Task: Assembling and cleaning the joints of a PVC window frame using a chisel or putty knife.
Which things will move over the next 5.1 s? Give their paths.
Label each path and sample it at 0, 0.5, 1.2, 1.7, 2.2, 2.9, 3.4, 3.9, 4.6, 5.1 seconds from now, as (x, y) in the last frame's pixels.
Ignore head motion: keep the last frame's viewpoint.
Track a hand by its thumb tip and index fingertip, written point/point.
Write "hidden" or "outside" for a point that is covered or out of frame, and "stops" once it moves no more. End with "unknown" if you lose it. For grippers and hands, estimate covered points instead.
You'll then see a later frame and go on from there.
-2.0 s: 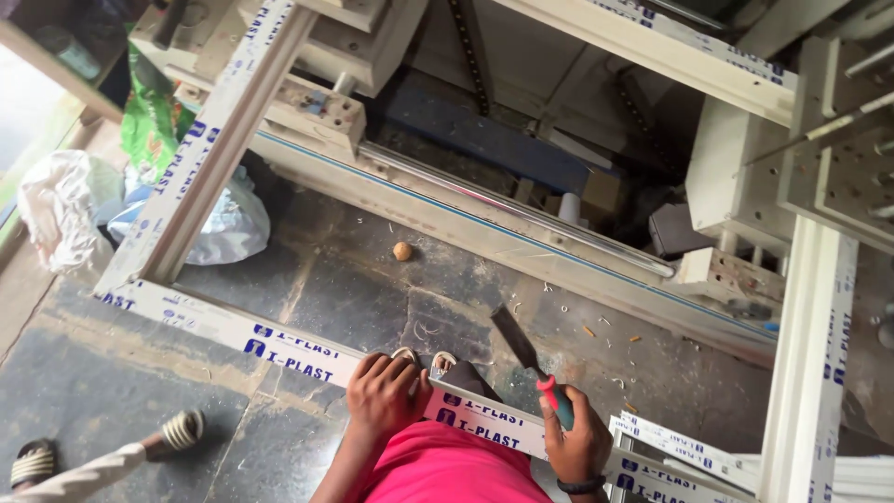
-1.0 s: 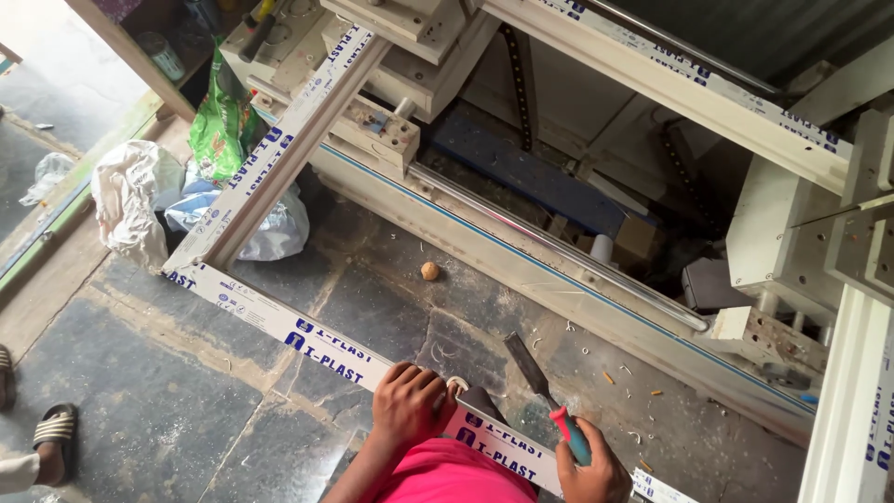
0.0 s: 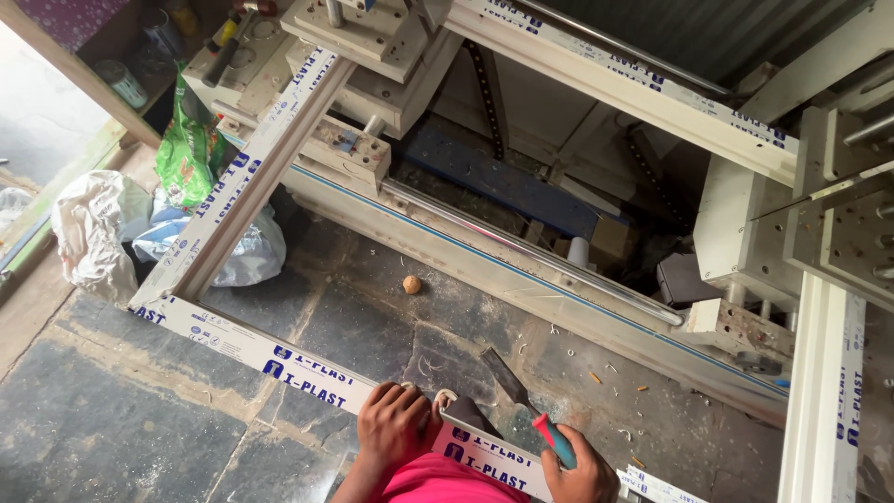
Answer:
chisel with red and teal handle: (532, 409) (532, 406) (535, 400) (535, 402) (532, 405) hidden hidden (532, 383) (525, 401) (527, 404)

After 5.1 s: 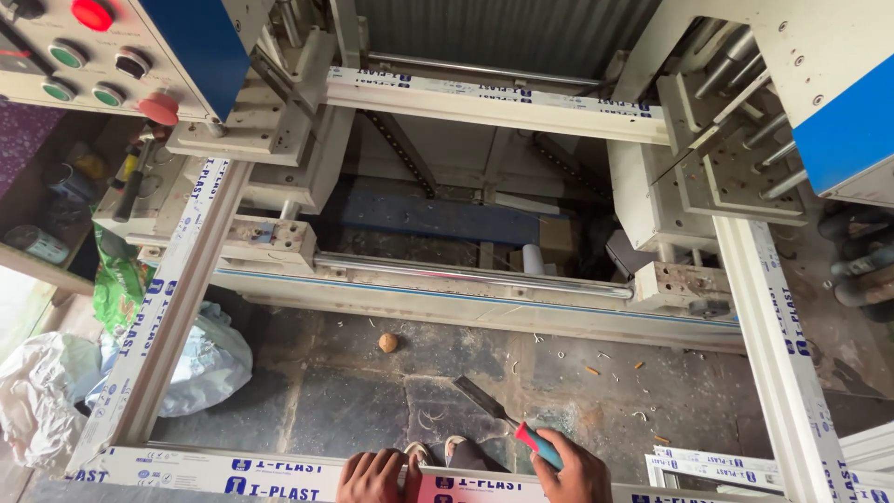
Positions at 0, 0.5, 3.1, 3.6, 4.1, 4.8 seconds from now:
chisel with red and teal handle: (513, 422) (512, 421) (516, 409) (518, 413) (506, 435) (532, 434)
white PVC window frame: (440, 486) (433, 489) hidden hidden (474, 497) (437, 494)
right hand: (537, 455)/(541, 427) (534, 454)/(540, 427) (531, 444)/(542, 426) (532, 444)/(542, 429) (530, 466)/(538, 445) (547, 476)/(565, 482)

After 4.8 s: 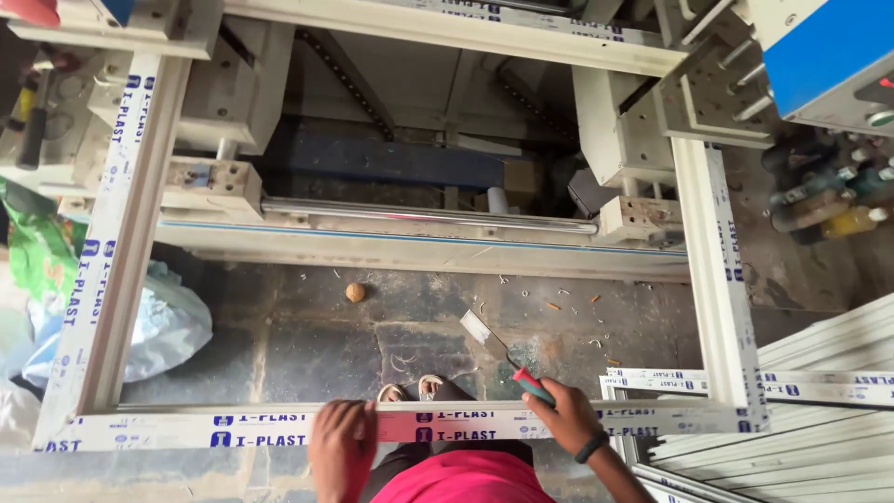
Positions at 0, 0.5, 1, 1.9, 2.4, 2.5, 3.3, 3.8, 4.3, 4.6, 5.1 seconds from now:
chisel with red and teal handle: (511, 362) (498, 371) (512, 410) outside outside (557, 495) (525, 407) (514, 349) (502, 254) (518, 253) (364, 323)
white PVC window frame: (426, 422) (409, 424) (418, 467) outside outside outside (378, 490) (403, 399) (404, 302) (392, 241) (369, 234)
left hand: (369, 405)/(362, 411) (235, 438)/(261, 422) (254, 485)/(271, 460) outside unknown
right hand: (527, 397)/(543, 401) (514, 403)/(529, 405) (527, 442)/(542, 443) outside unknown

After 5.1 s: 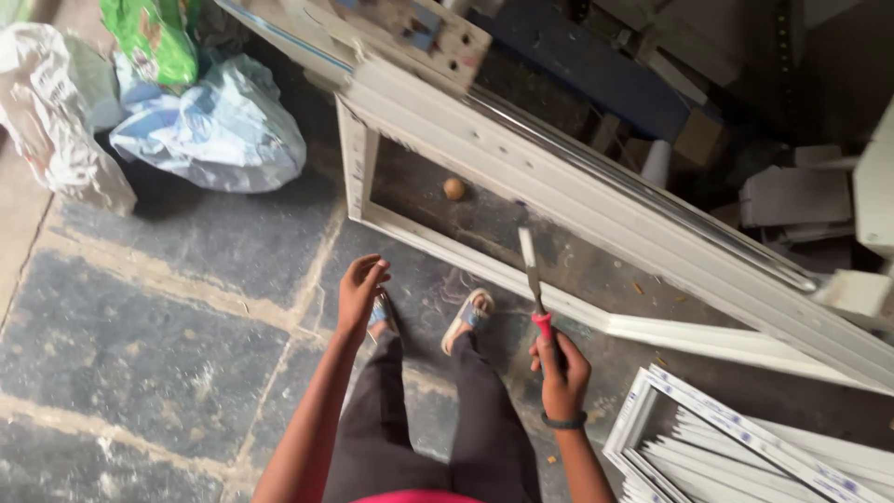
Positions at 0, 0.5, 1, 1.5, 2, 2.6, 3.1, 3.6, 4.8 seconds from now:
chisel with red and teal handle: (541, 310) (427, 191) (414, 176) (411, 172) (421, 178) (422, 172) (406, 159) (408, 161) (421, 262)
white PVC window frame: (594, 207) (529, 161) (517, 130) (493, 128) (488, 124) (485, 118) (486, 119) (503, 121) (504, 194)
left hand: (379, 261)/(379, 255) (344, 138)/(339, 101) (386, 180)/(327, 99) (382, 172)/(326, 104) (385, 148)/(324, 95) (387, 149)/(327, 94) (384, 146)/(338, 99) (381, 154)/(333, 92) (295, 145)/(302, 134)
right hand: (543, 338)/(538, 328) (420, 220)/(433, 201) (411, 207)/(418, 190) (409, 200)/(417, 185) (426, 199)/(425, 183) (425, 196)/(425, 178) (412, 188)/(415, 173) (406, 187)/(413, 171) (446, 290)/(456, 280)

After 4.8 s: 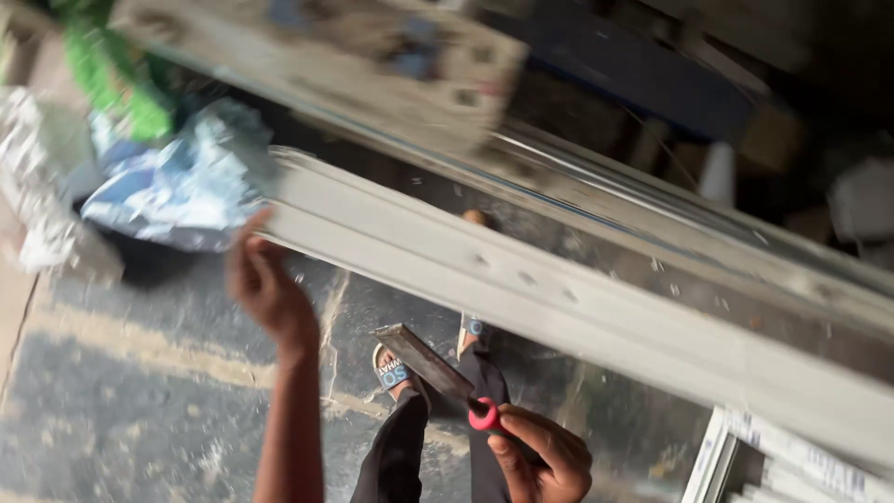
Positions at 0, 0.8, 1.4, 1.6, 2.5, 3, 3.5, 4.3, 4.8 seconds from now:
chisel with red and teal handle: (454, 388) outside (886, 483) (890, 437) (893, 438) outside outside outside outside
white PVC window frame: (587, 307) outside outside outside outside outside outside stops
left hand: (255, 240)/(269, 217) outside outside outside outside outside outside outside outside
right hand: (495, 434)/(509, 416) outside outside/(860, 497) (867, 465)/(867, 452) (863, 467)/(884, 464) (872, 464)/(893, 464) (874, 458)/outside (890, 463)/outside outside

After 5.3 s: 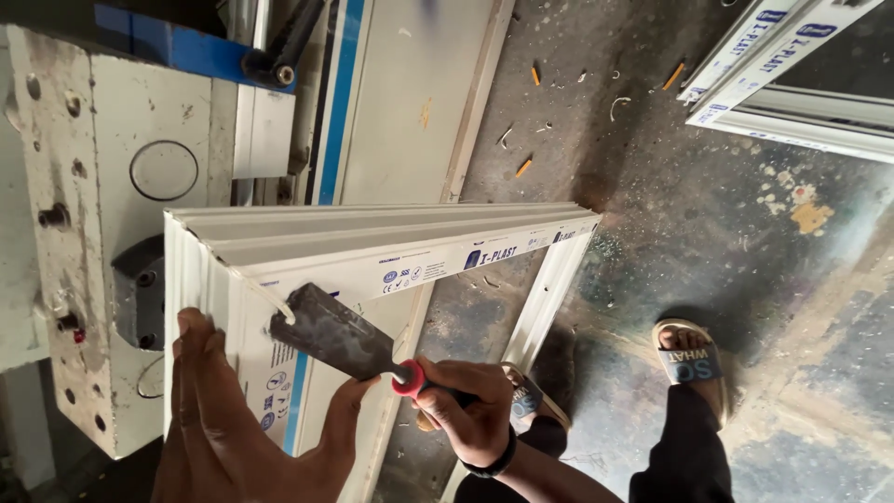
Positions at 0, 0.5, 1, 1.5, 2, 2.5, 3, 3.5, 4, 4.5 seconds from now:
chisel with red and teal handle: (383, 362) (379, 345) (535, 340) outside outside outside outside hidden hidden hidden
white PVC window frame: (251, 349) (235, 332) outside outside outside outside outside outside outside outside
left hand: (356, 380)/(200, 330) (332, 360)/(204, 335) (245, 339)/(212, 329) (272, 451)/(109, 456) outside outside unknown
right hand: (426, 399)/(415, 365) (423, 390)/(415, 347) (574, 392)/(566, 349) outside outside outside (649, 501)/(596, 476) unknown

